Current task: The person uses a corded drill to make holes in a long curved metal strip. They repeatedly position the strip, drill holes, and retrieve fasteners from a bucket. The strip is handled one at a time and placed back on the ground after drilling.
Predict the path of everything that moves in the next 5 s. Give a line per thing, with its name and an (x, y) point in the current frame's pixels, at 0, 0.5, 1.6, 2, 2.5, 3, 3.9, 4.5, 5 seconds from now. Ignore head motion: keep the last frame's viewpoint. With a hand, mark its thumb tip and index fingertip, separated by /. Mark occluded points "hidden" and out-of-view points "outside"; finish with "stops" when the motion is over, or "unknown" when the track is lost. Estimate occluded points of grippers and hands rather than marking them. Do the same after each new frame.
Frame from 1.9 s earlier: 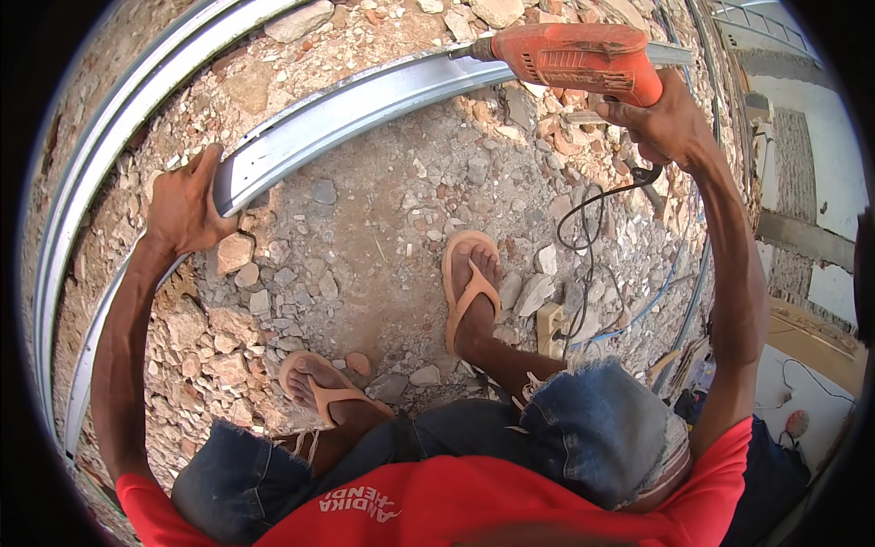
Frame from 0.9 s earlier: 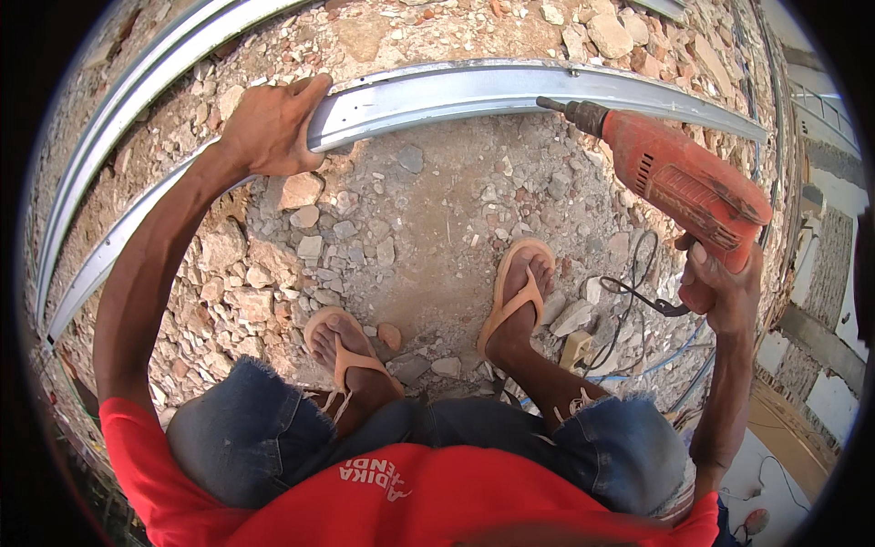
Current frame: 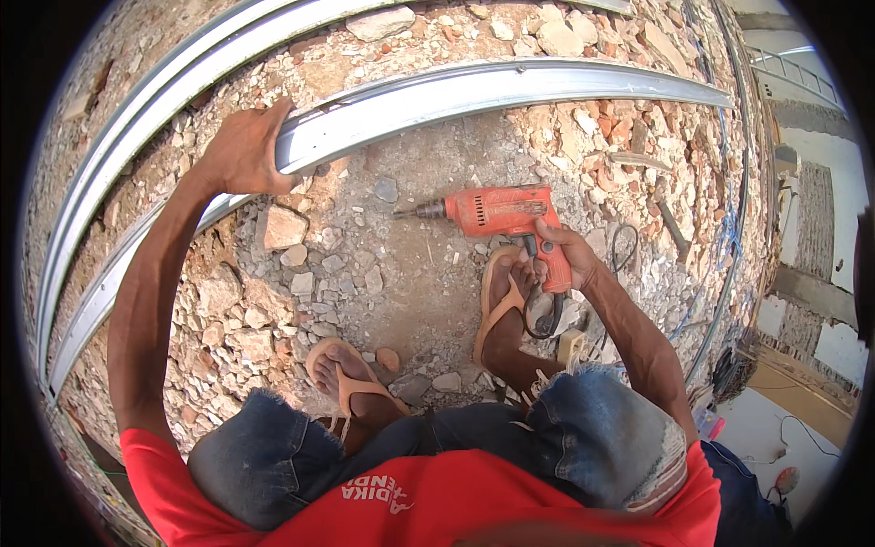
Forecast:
long silver metal channel: (304, 139) (202, 186) (150, 216) (216, 162) (182, 197) (210, 178) (200, 185) (185, 206) (172, 220)
left hand: (289, 174)/(283, 118) (316, 168)/(311, 114) (320, 78)/(297, 53) (288, 71)/(292, 84) (267, 98)/(296, 89) (194, 441)/(197, 423) (349, 437)/(360, 430) (333, 465)/(343, 465) (197, 270)/(147, 195)
right hand: (545, 221)/(525, 239) (524, 63)/(542, 65) (127, 386)/(126, 359) (281, 52)/(277, 51) (273, 114)/(264, 87) (355, 132)/(334, 71) (353, 139)/(345, 74) (368, 137)/(347, 81) (367, 146)/(345, 87)

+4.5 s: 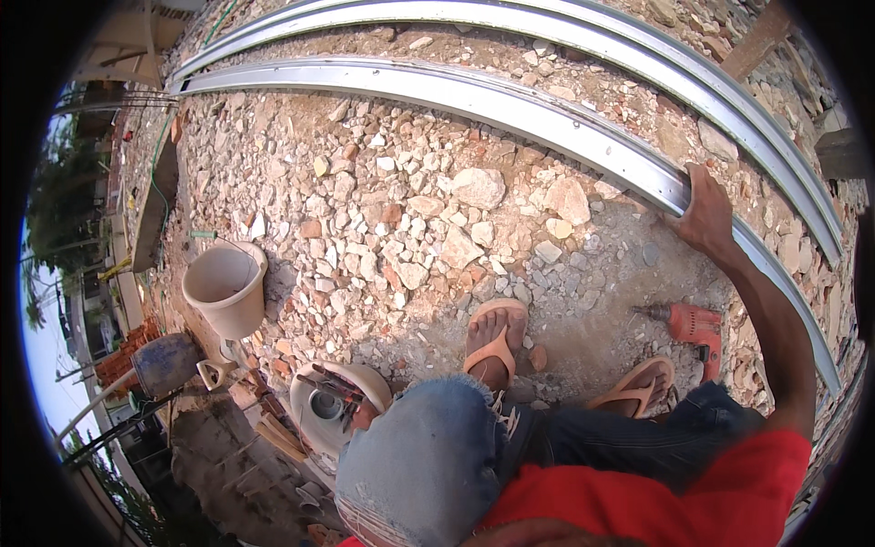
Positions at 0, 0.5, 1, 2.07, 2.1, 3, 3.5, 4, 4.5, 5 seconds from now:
orange corded drill: (694, 325) (694, 325) (693, 328) (670, 107) (662, 107) (634, 99) (634, 83) (631, 91) (624, 86) (623, 77)
left hand: (397, 385)/(397, 392) (481, 156)/(499, 67) (474, 130)/(492, 72) (484, 118)/(499, 74) (484, 119)/(499, 75) (494, 133)/(504, 73) stops
right hand: (669, 211)/(689, 166) (663, 215)/(683, 167) (700, 327)/(726, 314) (714, 177)/(738, 131) (707, 170)/(728, 123) (689, 142)/(702, 94) (692, 124)/(699, 80) (685, 122)/(710, 89) (682, 135)/(711, 96) (688, 122)/(696, 105)

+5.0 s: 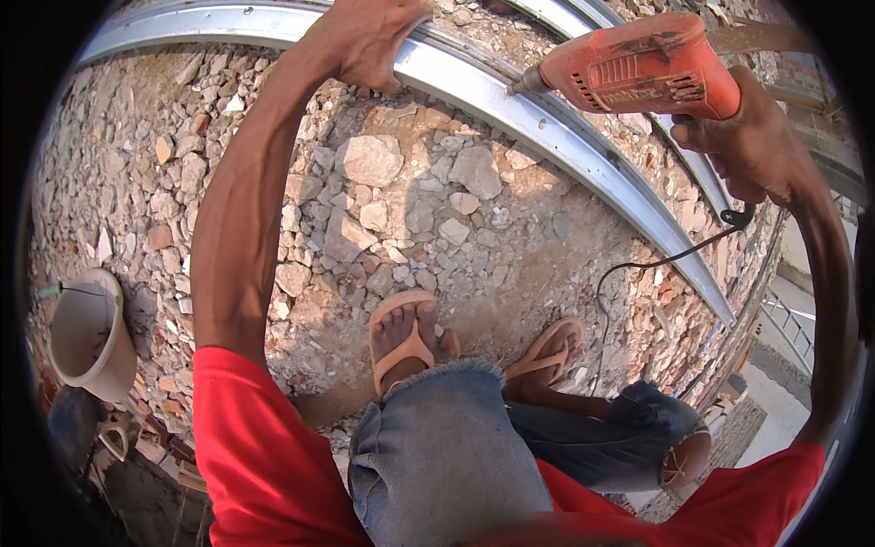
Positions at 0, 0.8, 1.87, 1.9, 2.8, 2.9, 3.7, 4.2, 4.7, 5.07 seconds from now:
orange corded drill: (634, 71) (630, 92) (634, 89) (633, 86) (631, 157) (630, 107) (646, 186) (646, 162) (637, 161) (643, 149)
right hand: (684, 138)/(685, 116) (701, 139)/(698, 79) (706, 119)/(692, 59) (709, 117)/(692, 57) (690, 185)/(683, 145) (690, 160)/(695, 144) (653, 238)/(654, 228) (656, 210)/(655, 208) (646, 216)/(657, 204) (690, 200)/(654, 202)

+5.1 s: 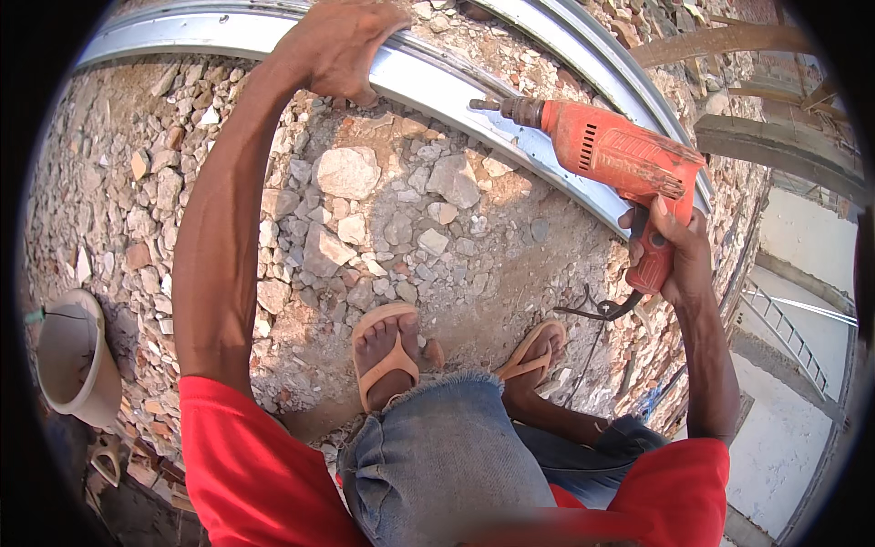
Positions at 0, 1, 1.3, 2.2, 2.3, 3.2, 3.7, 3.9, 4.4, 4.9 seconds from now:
orange corded drill: (622, 155) (571, 231) (568, 224) (441, 248) (400, 254) (398, 233) (397, 238) (398, 241) (411, 270) (411, 270)
long silver metal channel: (399, 74) (405, 74) (408, 75) (324, 61) stops
beige bucket with green handle: (77, 358) (77, 358) (77, 358) (77, 358) (77, 358) (77, 358) (77, 358) (77, 358) (97, 346) (175, 301)
left hand: (374, 98)/(402, 26) (353, 84)/(399, 17) (352, 88)/(399, 18) (248, 272)/(216, 251) (302, 417)/(281, 408) (262, 469)/(260, 462) (284, 455)/(279, 459) (194, 441)/(205, 446) (103, 417)/(102, 405) (121, 382)/(121, 359)
right hand: (670, 203)/(633, 206) (609, 250)/(556, 269) (608, 247)/(556, 268) (502, 246)/(469, 269) (472, 233)/(450, 256) (460, 213)/(463, 221) (453, 224)/(453, 228) (451, 227)/(450, 231) (455, 218)/(465, 201) (227, 287)/(219, 272)

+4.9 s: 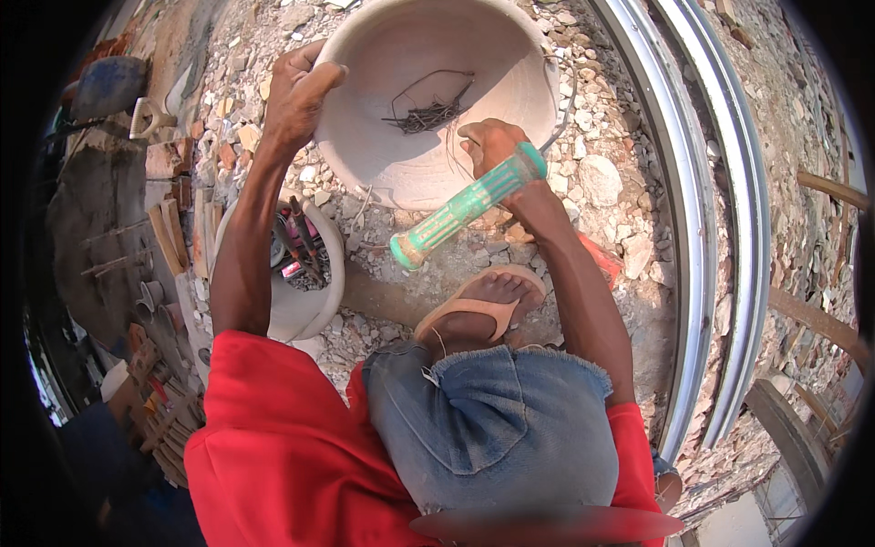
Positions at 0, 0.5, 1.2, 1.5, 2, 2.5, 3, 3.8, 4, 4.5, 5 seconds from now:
beige bucket with green handle: (435, 98) (477, 113) (459, 104) (429, 87) (457, 75) stops
bent thin tie wire: (431, 82) (452, 82) (488, 68) (519, 96) (612, 120) (607, 187) (616, 197) (652, 174) (670, 196) (583, 208) (554, 196)
left hand: (339, 67)/(356, 61) (415, 89)/(417, 91) (387, 65)/(397, 56) (341, 32)/(344, 33) (199, 57)/(208, 18) (543, 176)/(533, 153) (546, 172)/(541, 153) (635, 130)/(622, 116) (641, 142)/(634, 129) (552, 190)/(548, 186) (512, 161)/(513, 159)
right hand: (467, 141)/(469, 128) (436, 122)/(429, 112) (493, 69)/(485, 69) (545, 106)/(530, 96) (603, 138)/(578, 122) (565, 184)/(573, 179) (577, 195)/(591, 187) (588, 168)/(631, 137) (642, 167)/(661, 165) (560, 213)/(557, 223) (511, 238)/(511, 213)

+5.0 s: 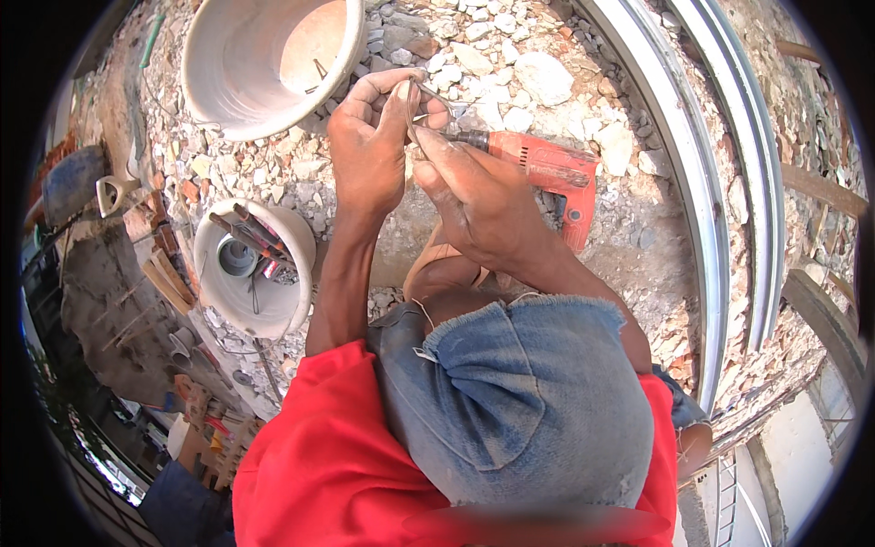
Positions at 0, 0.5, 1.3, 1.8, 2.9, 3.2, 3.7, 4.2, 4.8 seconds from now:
bent thin tie wire: (427, 98) (424, 105) (414, 118) (406, 113) (418, 103) (423, 104) (452, 102) (434, 118) (437, 102)
left hand: (410, 86)/(418, 84) (397, 99)/(404, 84) (383, 98)/(395, 87) (363, 94)/(377, 82) (370, 85)/(375, 69) (395, 90)/(399, 74) (443, 134)/(426, 106) (428, 99)/(410, 98) (400, 114)/(391, 105)
right hand: (423, 165)/(420, 139) (446, 125)/(448, 99) (466, 134)/(469, 128) (429, 139)/(424, 119) (479, 98)/(439, 110) (449, 131)/(451, 136) (514, 112)/(507, 96) (444, 146)/(451, 137) (499, 116)/(486, 139)

